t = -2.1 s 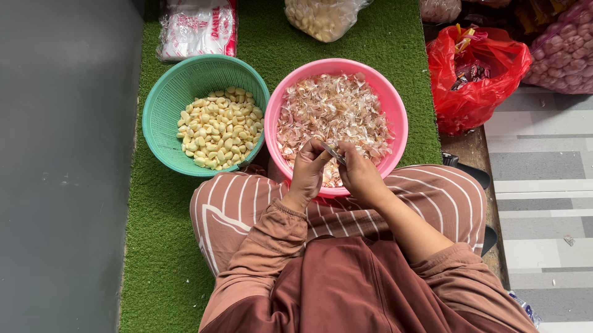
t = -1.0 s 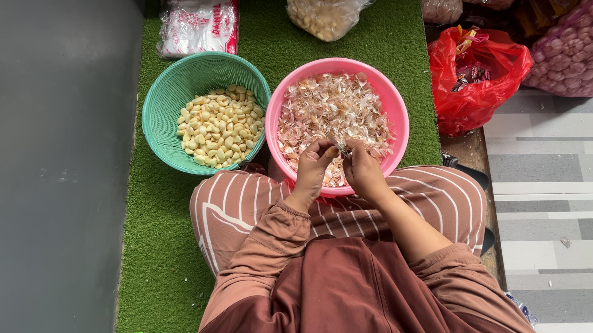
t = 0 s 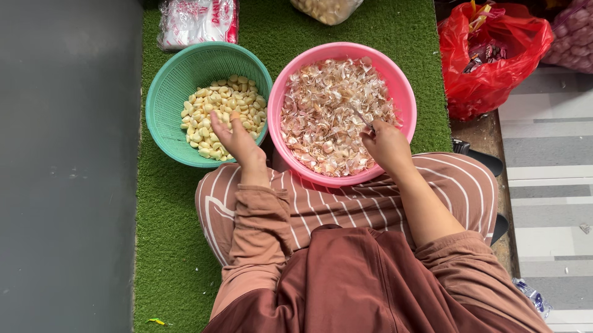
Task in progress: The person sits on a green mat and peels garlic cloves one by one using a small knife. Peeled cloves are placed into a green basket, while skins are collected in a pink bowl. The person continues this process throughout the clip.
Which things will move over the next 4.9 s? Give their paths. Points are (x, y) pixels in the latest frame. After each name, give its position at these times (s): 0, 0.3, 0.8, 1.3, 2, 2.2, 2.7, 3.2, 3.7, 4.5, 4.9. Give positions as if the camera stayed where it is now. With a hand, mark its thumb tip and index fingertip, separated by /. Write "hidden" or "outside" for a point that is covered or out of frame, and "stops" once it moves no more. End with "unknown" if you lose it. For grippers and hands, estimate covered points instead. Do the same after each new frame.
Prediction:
small knife: (367, 124) (365, 130) (368, 123) (362, 125) (352, 143) (345, 144) (345, 144) (365, 129) (363, 129) (366, 131) (356, 128)
garlic clove: hidden hidden (334, 137) (352, 132) (340, 137) (336, 141) (336, 140) (339, 138) (346, 135) (340, 134) (340, 136)
left hand: (232, 115)/(213, 112) (323, 138)/(322, 129) (336, 146)/(333, 134) (345, 143)/(343, 130) (344, 139)/(339, 134) (339, 140)/(337, 135) (338, 145)/(343, 137) (327, 134)/(341, 132) (337, 139)/(343, 134) (338, 138)/(339, 130) (338, 138)/(336, 132)
right hand: (363, 134)/(372, 133) (363, 136)/(371, 139) (365, 135)/(371, 120) (347, 140)/(345, 126) (345, 152)/(350, 134) (341, 150)/(348, 133) (342, 150)/(346, 134) (348, 135)/(350, 127) (347, 138)/(347, 132) (344, 138)/(344, 122) (342, 140)/(349, 133)

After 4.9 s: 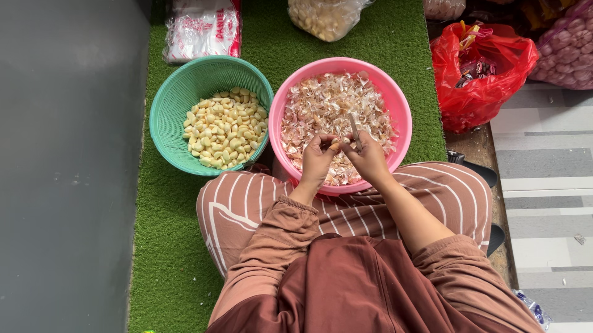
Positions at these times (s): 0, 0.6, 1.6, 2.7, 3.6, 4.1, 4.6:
right hand: (342, 146)/(348, 140) (347, 153)/(348, 129) (348, 152)/(349, 137) (351, 146)/(353, 139) (353, 142)/(356, 135) (350, 150)/(349, 134) (358, 143)/(356, 130)

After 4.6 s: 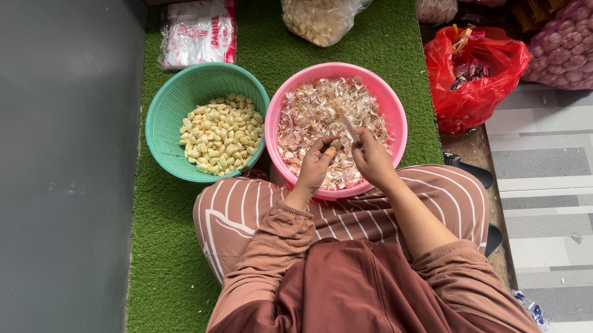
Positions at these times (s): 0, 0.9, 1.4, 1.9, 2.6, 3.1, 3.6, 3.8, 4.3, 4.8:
small knife: (353, 132) (362, 124) (346, 139) (343, 141) (340, 143) (342, 145) (339, 149) (343, 147) (351, 137) (341, 147)
left hand: (334, 149)/(338, 138) (334, 151)/(340, 137) (334, 147)/(332, 136) (336, 147)/(336, 138) (333, 148)/(332, 138) (332, 148)/(333, 138) (338, 149)/(334, 142) (338, 150)/(336, 141) (332, 148)/(326, 137) (330, 149)/(324, 140)
right hand: (355, 148)/(354, 135) (363, 137)/(363, 137) (351, 153)/(347, 137) (346, 155)/(345, 147) (347, 157)/(343, 138) (347, 158)/(343, 141) (343, 159)/(340, 145) (347, 154)/(344, 141) (354, 154)/(353, 130) (345, 157)/(342, 142)

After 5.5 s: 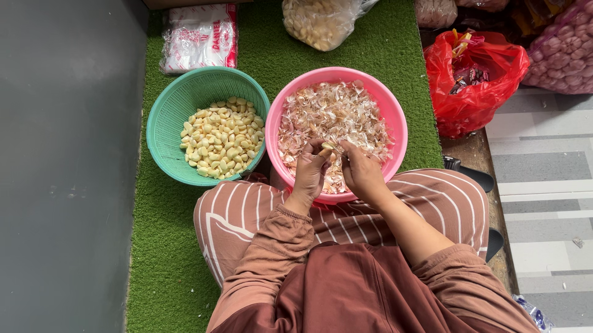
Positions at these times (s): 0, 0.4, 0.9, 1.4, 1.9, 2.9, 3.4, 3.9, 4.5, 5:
small knife: (340, 150) (342, 147) (350, 148) (340, 150) (338, 147) (341, 150) (342, 147) (356, 138) (338, 149) (345, 151)
garlic clove: (328, 145) (332, 147) (329, 143) (331, 146) (330, 147) (329, 145) (331, 146) (341, 151) (332, 151) (337, 151)
left hand: (328, 149)/(325, 141) (332, 153)/(329, 141) (326, 148)/(326, 139) (333, 152)/(328, 140) (332, 152)/(327, 143) (327, 150)/(327, 139) (331, 153)/(327, 143) (337, 156)/(339, 146) (331, 155)/(329, 146) (333, 157)/(332, 148)
right hand: (344, 161)/(343, 143) (347, 156)/(346, 146) (351, 156)/(354, 148) (344, 160)/(343, 142) (345, 159)/(343, 144) (345, 161)/(345, 141) (345, 155)/(343, 144) (358, 146)/(359, 134) (345, 159)/(342, 142) (348, 157)/(346, 148)

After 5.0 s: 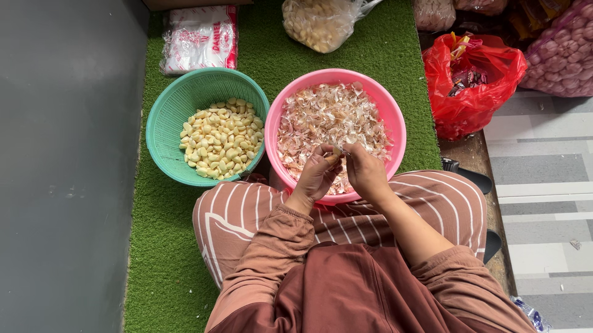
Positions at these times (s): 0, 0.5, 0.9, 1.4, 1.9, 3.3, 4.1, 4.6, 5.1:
small knife: (345, 152) (351, 149) (370, 133) (337, 150) (356, 139) (333, 155) (336, 152) (340, 149) (348, 148)
right hand: (348, 157)/(346, 148) (352, 152)/(352, 144) (366, 138)/(366, 130) (349, 158)/(345, 147) (352, 150)/(358, 150) (346, 164)/(342, 142) (342, 164)/(338, 147) (343, 163)/(344, 147) (349, 162)/(345, 137)

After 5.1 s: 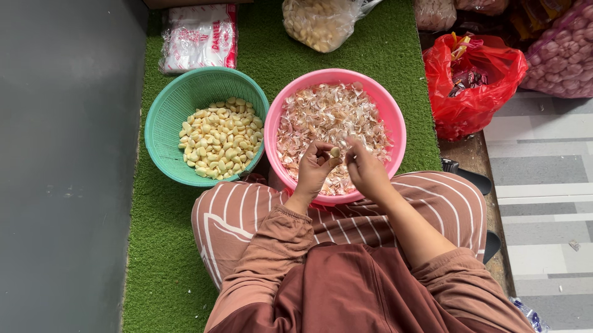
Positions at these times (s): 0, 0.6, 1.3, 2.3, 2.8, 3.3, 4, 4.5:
small knife: (348, 148) (336, 154) (351, 146) (353, 144) (349, 145) (343, 144) (347, 140) (358, 134)
garlic clove: hidden hidden hidden hidden (323, 143) (336, 145) stops
left hand: (340, 158)/(334, 148) (340, 160)/(332, 151) (337, 158)/(333, 147) (281, 140)/(277, 129) (326, 145)/(323, 135) (336, 151)/(329, 143) (337, 149)/(336, 141) (337, 150)/(338, 146)
right hand: (350, 162)/(345, 137) (348, 166)/(343, 143) (352, 155)/(351, 139) (354, 157)/(355, 141) (351, 158)/(351, 138) (348, 159)/(345, 146) (346, 157)/(349, 151) (355, 146)/(357, 141)

